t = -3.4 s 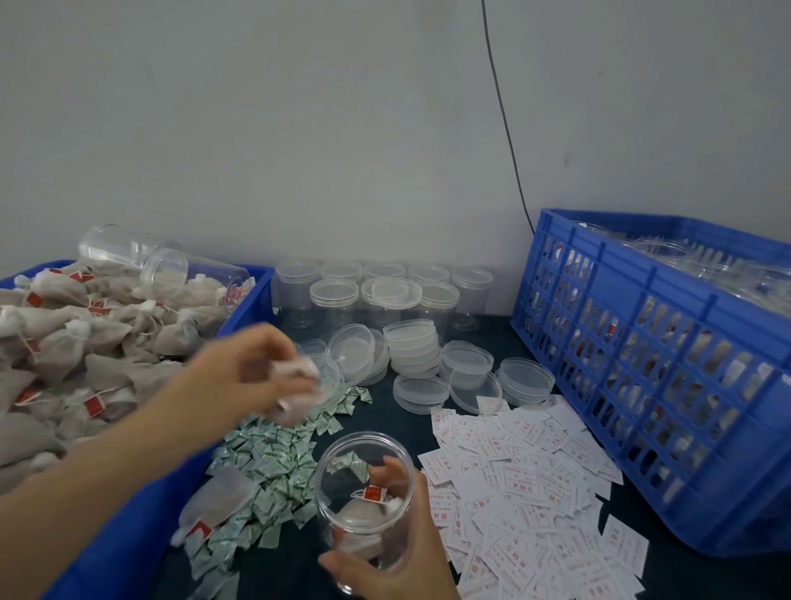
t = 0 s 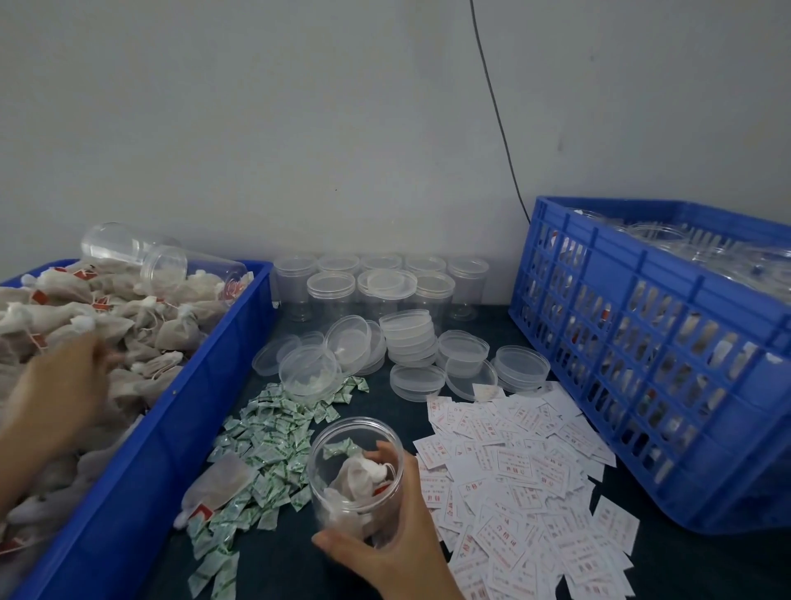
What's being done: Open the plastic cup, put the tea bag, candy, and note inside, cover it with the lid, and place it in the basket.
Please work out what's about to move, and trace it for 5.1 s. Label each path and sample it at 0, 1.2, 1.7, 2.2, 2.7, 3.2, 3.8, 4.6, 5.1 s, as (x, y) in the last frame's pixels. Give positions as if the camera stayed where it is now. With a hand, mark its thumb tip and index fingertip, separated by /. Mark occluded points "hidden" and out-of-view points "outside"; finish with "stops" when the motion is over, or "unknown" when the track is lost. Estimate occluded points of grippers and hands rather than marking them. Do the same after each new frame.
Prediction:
clear plastic cup: (357, 486) (356, 486) (356, 486) (357, 486) (358, 487) (345, 493) stops
green wrapped candy: hidden hidden hidden hidden hidden hidden hidden (335, 440) (344, 484)
tea bag with red tag: hidden hidden hidden (204, 327) (359, 467) (340, 477) (332, 480) stops
left hand: (108, 371)/(95, 374) (134, 397)/(126, 403) unknown
right hand: (307, 549)/(362, 446) (306, 555)/(364, 445) (305, 557)/(364, 445) (306, 559)/(362, 447) (311, 535)/(360, 435) (313, 573)/(337, 468) (354, 469)/(351, 458) (335, 435)/(327, 432) (412, 524)/(412, 477)

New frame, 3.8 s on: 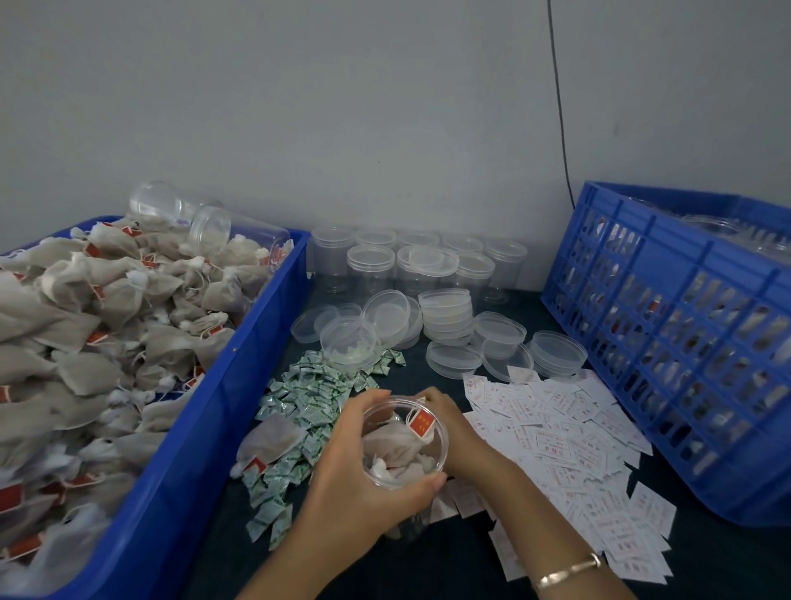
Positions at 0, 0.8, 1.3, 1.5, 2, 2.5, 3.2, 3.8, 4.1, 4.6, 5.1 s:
clear plastic cup: (403, 458) (408, 458) (407, 459) (406, 457) (407, 455) (397, 460) (397, 466) (753, 278) outside outside outside
green wrapped candy: hidden (406, 404) (407, 447) (408, 448) (408, 448) hidden hidden hidden hidden hidden hidden
white paper note with red print: hidden hidden (470, 463) (470, 467) (452, 397) (396, 451) (400, 452) (776, 250) outside outside outside
tea bag with red tag: (395, 443) (396, 444) (392, 442) (391, 440) (393, 440) (393, 443) (393, 447) (740, 255) outside outside outside
left hand: (442, 487)/(402, 396) (453, 484)/(405, 392) (450, 486)/(402, 394) (450, 488)/(402, 394) (450, 482)/(404, 395) (431, 486)/(416, 410) (451, 588)/(380, 444) (787, 379)/(737, 273) outside outside (782, 246)/(723, 252)
right hand: (394, 437)/(393, 426) (405, 400)/(399, 396) (454, 492)/(454, 449) (455, 485)/(469, 458) (433, 369)/(443, 363) (385, 425)/(370, 415) (382, 452)/(410, 374) outside/(757, 156) outside outside (769, 175)/outside

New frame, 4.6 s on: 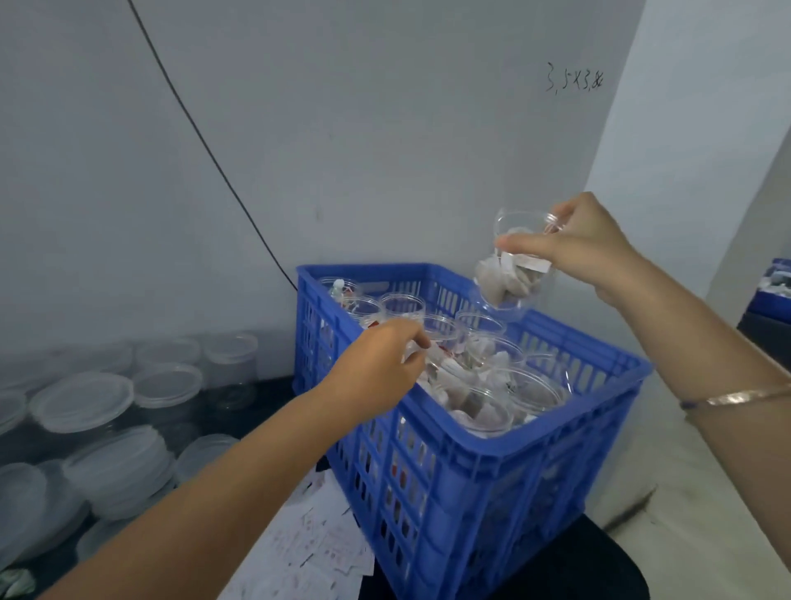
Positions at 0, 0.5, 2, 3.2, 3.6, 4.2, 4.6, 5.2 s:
clear plastic cup: (517, 262) (449, 277) hidden hidden hidden hidden hidden hidden
clear plastic cup: (173, 413) (173, 413) (173, 413) (176, 403) (36, 449) hidden hidden outside
translucent screw lid: (167, 385) (167, 385) (167, 385) (166, 374) (45, 381) hidden hidden outside
translucent round lid: (82, 401) (82, 401) (82, 401) (78, 389) (60, 396) stops
white paper note with red print: (530, 262) (452, 275) hidden hidden hidden hidden hidden hidden
tea bag with red tag: (513, 257) (446, 279) hidden hidden hidden hidden hidden hidden
left hand: (421, 348)/(430, 344) (423, 335)/(394, 339) (282, 314)/(293, 307) (85, 374)/(94, 366) (76, 499)/outside unknown
right hand: (497, 237)/(547, 213) (423, 261)/(474, 231) (266, 267)/(269, 264) (145, 402)/(191, 367) outside/(96, 335) unknown

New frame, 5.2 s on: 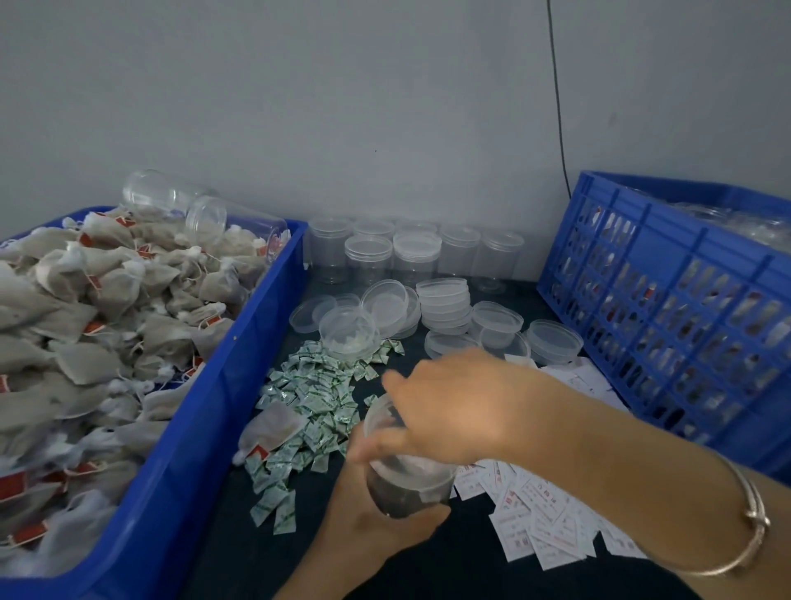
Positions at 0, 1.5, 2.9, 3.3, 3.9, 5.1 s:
clear plastic cup: (409, 476) (408, 482) (405, 482) (416, 471) (390, 462) (391, 466)
translucent screw lid: (409, 445) (411, 451) (550, 334) (563, 330) stops
tea bag with red tag: hidden hidden hidden hidden (201, 329) (403, 484)
left hand: (445, 511)/(414, 416) (453, 529)/(415, 428) (484, 502)/(453, 483) (369, 385)/(355, 385) (219, 361)/(210, 317) (328, 313)/(342, 300)
right hand: (360, 470)/(394, 400) (445, 478)/(356, 451) (509, 328)/(531, 331) (372, 521)/(397, 415) (343, 542)/(397, 417) (349, 539)/(405, 413)

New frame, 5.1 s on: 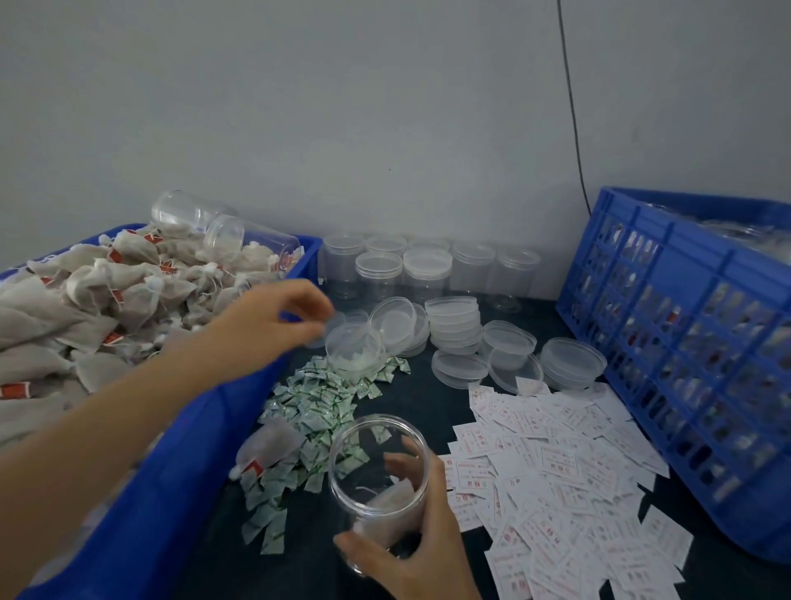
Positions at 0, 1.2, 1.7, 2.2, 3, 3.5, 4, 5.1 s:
tea bag with red tag: (387, 513) (386, 511) (383, 523) (378, 519) (381, 522) (378, 522) stops
tea bag with red tag: hidden (295, 297) (373, 484) (373, 492) (379, 496) (380, 502) (383, 503) hidden
tea bag with red tag: hidden hidden hidden (193, 361) (359, 427) (366, 483) (365, 486) hidden
tea bag with red tag: hidden hidden hidden hidden hidden hidden (105, 357) (378, 476)
left hand: (322, 332)/(335, 321) (318, 287)/(307, 290) (343, 388)/(347, 368) (196, 379)/(201, 354) (364, 402)/(369, 402) (211, 360)/(210, 327) (127, 384)/(127, 374) (231, 319)/(245, 304)
right hand: (326, 568)/(395, 438) (325, 562)/(394, 434) (325, 556)/(388, 438) (325, 557)/(392, 432) (325, 550)/(389, 430) (324, 553)/(390, 429) (322, 558)/(389, 430) (324, 563)/(391, 439)

